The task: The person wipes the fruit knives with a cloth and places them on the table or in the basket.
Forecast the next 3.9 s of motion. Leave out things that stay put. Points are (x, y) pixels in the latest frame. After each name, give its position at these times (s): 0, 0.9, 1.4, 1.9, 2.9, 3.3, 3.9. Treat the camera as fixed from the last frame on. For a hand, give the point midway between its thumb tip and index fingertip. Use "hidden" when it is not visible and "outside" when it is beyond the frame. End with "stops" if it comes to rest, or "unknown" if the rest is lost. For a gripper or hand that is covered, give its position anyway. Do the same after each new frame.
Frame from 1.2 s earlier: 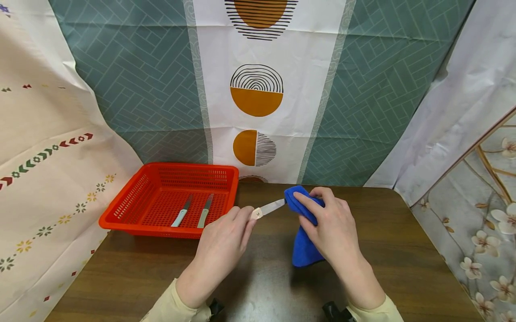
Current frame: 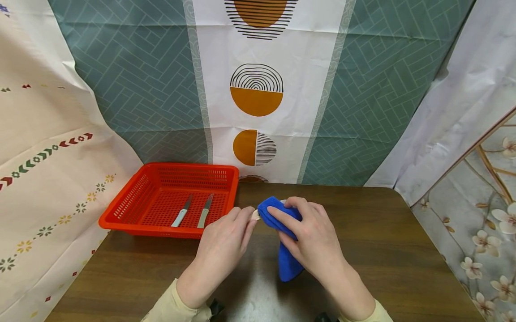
white-handled fruit knife: (256, 215) (257, 213) (258, 212) (255, 210) (206, 200) (188, 195) (168, 191)
blue cloth: (285, 235) (294, 233) (300, 229) (303, 228) (313, 239) (321, 243) (328, 245)
left hand: (254, 220) (251, 220) (251, 220) (247, 218) (195, 215) (178, 206) (160, 201)
right hand: (271, 223) (281, 215) (289, 210) (294, 207) (301, 217) (308, 221) (315, 222)

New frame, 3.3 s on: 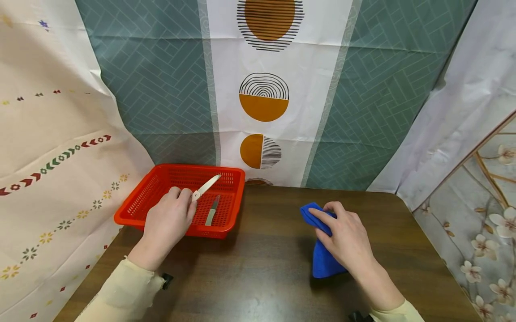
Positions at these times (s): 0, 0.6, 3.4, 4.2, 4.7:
white-handled fruit knife: (198, 193) (179, 189) (173, 205) stops
blue cloth: (323, 241) (330, 244) (337, 249) (343, 253) hidden
left hand: (189, 204) (171, 199) (166, 217) (197, 197) unknown
right hand: (311, 220) (317, 222) (324, 225) (331, 225) unknown

